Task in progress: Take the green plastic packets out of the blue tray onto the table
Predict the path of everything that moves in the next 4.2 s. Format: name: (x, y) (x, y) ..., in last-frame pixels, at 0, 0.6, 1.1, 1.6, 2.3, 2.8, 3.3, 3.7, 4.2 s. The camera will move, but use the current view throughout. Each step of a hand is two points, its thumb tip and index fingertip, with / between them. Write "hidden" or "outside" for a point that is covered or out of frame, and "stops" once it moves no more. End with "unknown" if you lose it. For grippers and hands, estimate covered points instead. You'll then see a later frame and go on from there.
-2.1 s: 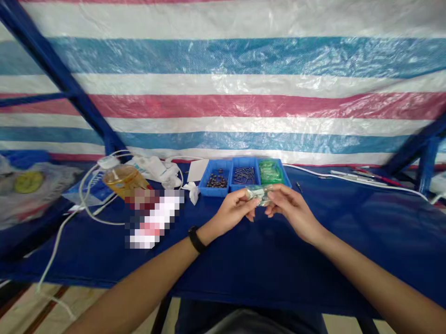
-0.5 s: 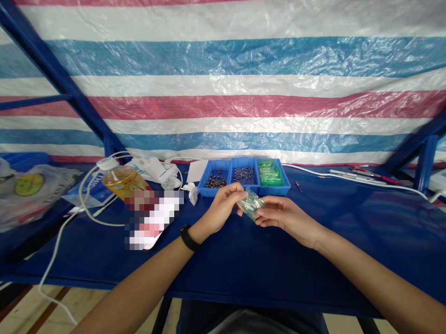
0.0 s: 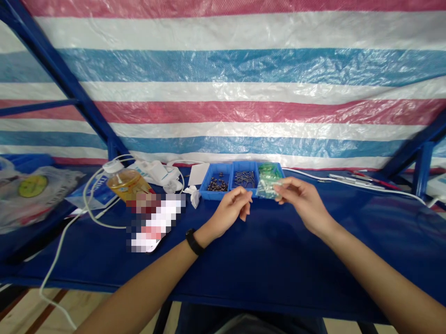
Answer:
small green plastic packet: (268, 189) (269, 167) hidden hidden hidden hidden hidden hidden hidden
left hand: (253, 193)/(249, 203) (261, 204)/(255, 213) (263, 206)/(257, 214) (264, 209)/(258, 216) (260, 214)/(260, 214) stops
right hand: (273, 186)/(277, 189) (267, 175)/(266, 165) (251, 186)/(259, 170) (252, 182)/(258, 167) unknown

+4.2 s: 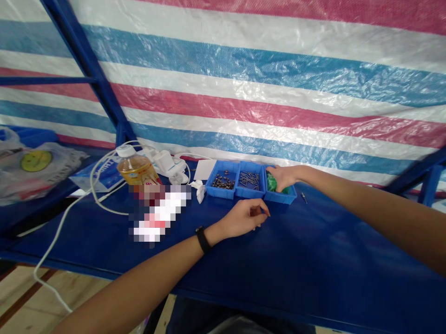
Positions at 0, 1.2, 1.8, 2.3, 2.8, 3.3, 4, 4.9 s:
large bunch of green plastic packets: hidden (277, 172) (314, 170) (298, 221) (303, 231) (306, 236) stops
small bunch of green plastic packets: hidden hidden (278, 182) (278, 182) (278, 182) (275, 182) (274, 174) (309, 209)
left hand: (268, 218)/(269, 217) (267, 218)/(268, 219) (267, 217)/(268, 217) (298, 267)/(291, 201) (303, 264)/(302, 219) (307, 269)/(308, 226) (307, 269)/(309, 226) (311, 270)/(304, 211)

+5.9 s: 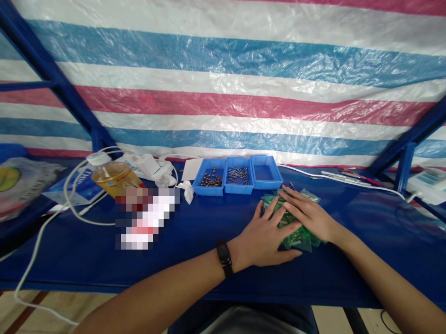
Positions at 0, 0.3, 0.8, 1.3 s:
left hand: (302, 259)/(301, 224) (306, 261)/(305, 218) (243, 195)/(244, 187) (248, 198)/(250, 197)
right hand: (284, 206)/(276, 193) (292, 198)/(282, 192) (279, 209)/(273, 195) (278, 203)/(274, 202)

